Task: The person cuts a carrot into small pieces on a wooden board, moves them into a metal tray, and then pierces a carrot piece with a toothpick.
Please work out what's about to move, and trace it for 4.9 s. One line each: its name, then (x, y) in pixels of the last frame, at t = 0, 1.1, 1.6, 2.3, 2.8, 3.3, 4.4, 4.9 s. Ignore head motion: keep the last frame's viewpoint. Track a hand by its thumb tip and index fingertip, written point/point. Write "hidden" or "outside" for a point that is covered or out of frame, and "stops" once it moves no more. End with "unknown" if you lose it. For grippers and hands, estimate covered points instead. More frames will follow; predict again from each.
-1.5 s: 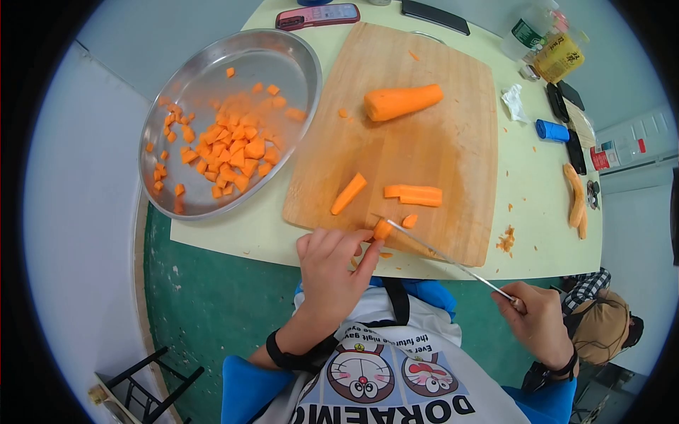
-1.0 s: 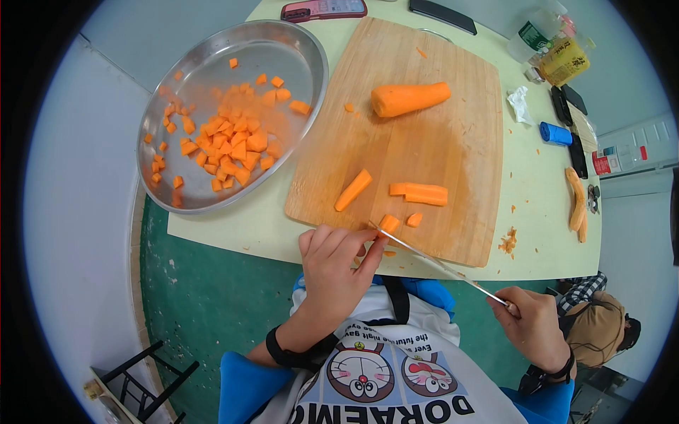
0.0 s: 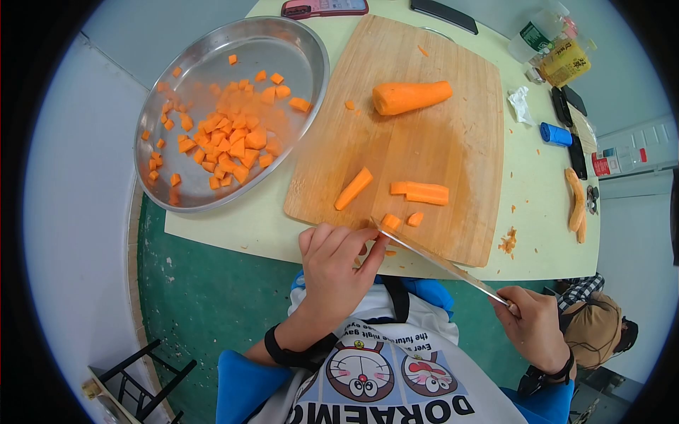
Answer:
cleaver with black handle: (451, 268) (437, 248) (452, 178) (477, 190) (472, 191) (476, 188) stops
thick carrot chunk: (389, 222) (394, 221) hidden hidden (392, 189) hidden hidden hidden
left hand: (381, 242)/(374, 237) (383, 240)/(377, 237) (418, 215)/(402, 180) (409, 208)/(408, 184) (398, 203)/(392, 172) (263, 138)/(251, 111) (206, 121)/(212, 106) (202, 130)/(228, 115)
right hand: (495, 309)/(503, 300) (508, 295)/(521, 299) (527, 249)/(531, 255) (524, 257)/(526, 270) (518, 259)/(521, 275) (517, 258)/(526, 282) stops

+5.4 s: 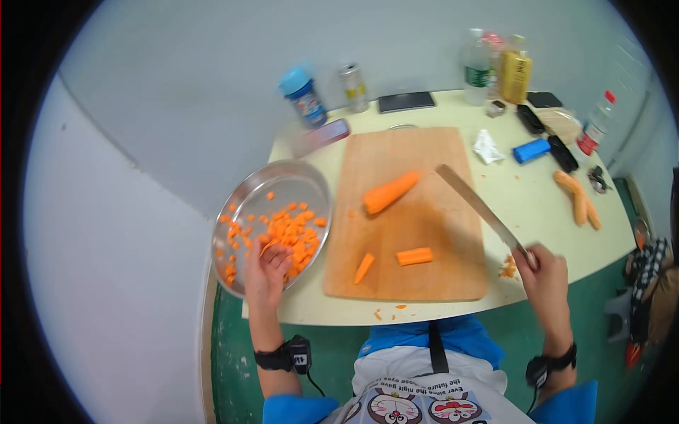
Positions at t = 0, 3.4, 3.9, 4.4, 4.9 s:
cleaver with black handle: (488, 215) (436, 167) stops

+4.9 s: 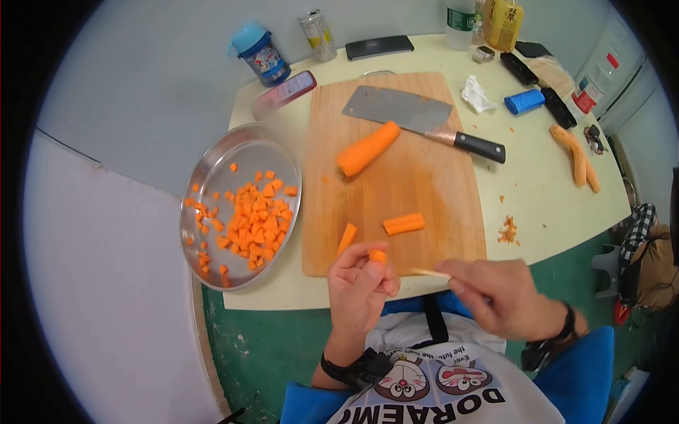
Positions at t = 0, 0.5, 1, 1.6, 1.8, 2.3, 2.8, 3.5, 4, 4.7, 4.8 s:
wooden toothpick: (431, 273) (428, 299) (452, 298) (432, 302) (448, 300) (414, 301) (441, 312) (441, 301) (437, 309) (426, 322) (426, 324)
thick carrot chunk: (378, 257) (401, 292) (394, 284) (401, 293) (400, 295) (420, 299) (461, 284) (464, 282) (462, 295) (459, 317) (458, 318)
left hand: (371, 263)/(372, 239) (397, 304)/(399, 272) (397, 293)/(398, 276) (387, 293)/(402, 278) (391, 296)/(403, 283) (403, 292)/(418, 286) (423, 321)/(433, 321) (425, 317)/(431, 314) (426, 320)/(429, 323) (417, 328)/(422, 331) (414, 332)/(419, 339)
right hand: (455, 282)/(446, 261) (445, 313)/(437, 296) (454, 306)/(450, 299) (445, 314)/(441, 307) (451, 306)/(450, 298) (429, 311)/(426, 286) (469, 277)/(449, 280) (474, 276)/(450, 277) (460, 299)/(451, 285) (453, 330)/(447, 311) (453, 330)/(445, 314)

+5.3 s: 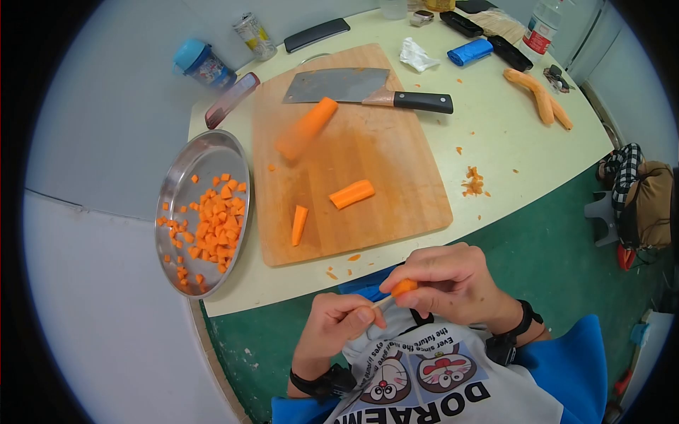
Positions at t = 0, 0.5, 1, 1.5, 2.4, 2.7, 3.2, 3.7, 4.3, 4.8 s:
wooden toothpick: (382, 302) (383, 315) (382, 291) (386, 288) (386, 275) (389, 270) (389, 283) (387, 284) (383, 281) (382, 278)
thick carrot chunk: (403, 287) (402, 298) (399, 276) (379, 292) (382, 275) (382, 273) (383, 285) (380, 285) (380, 282) (378, 279)
left hand: (370, 313)/(378, 315) (369, 324)/(376, 335) (375, 302)/(383, 303) (371, 305)/(385, 294) (352, 298)/(363, 297) (354, 295)/(362, 293) (356, 298)/(373, 299) (352, 299)/(371, 304) (355, 297)/(366, 289) (354, 293)/(362, 285)
right hand: (399, 301)/(384, 283) (398, 311)/(378, 294) (393, 293)/(378, 277) (379, 307)/(360, 286) (380, 293)/(364, 275) (379, 291)/(359, 270) (367, 311)/(352, 282) (371, 316)/(353, 274) (370, 306)/(358, 273) (365, 298)/(357, 263)

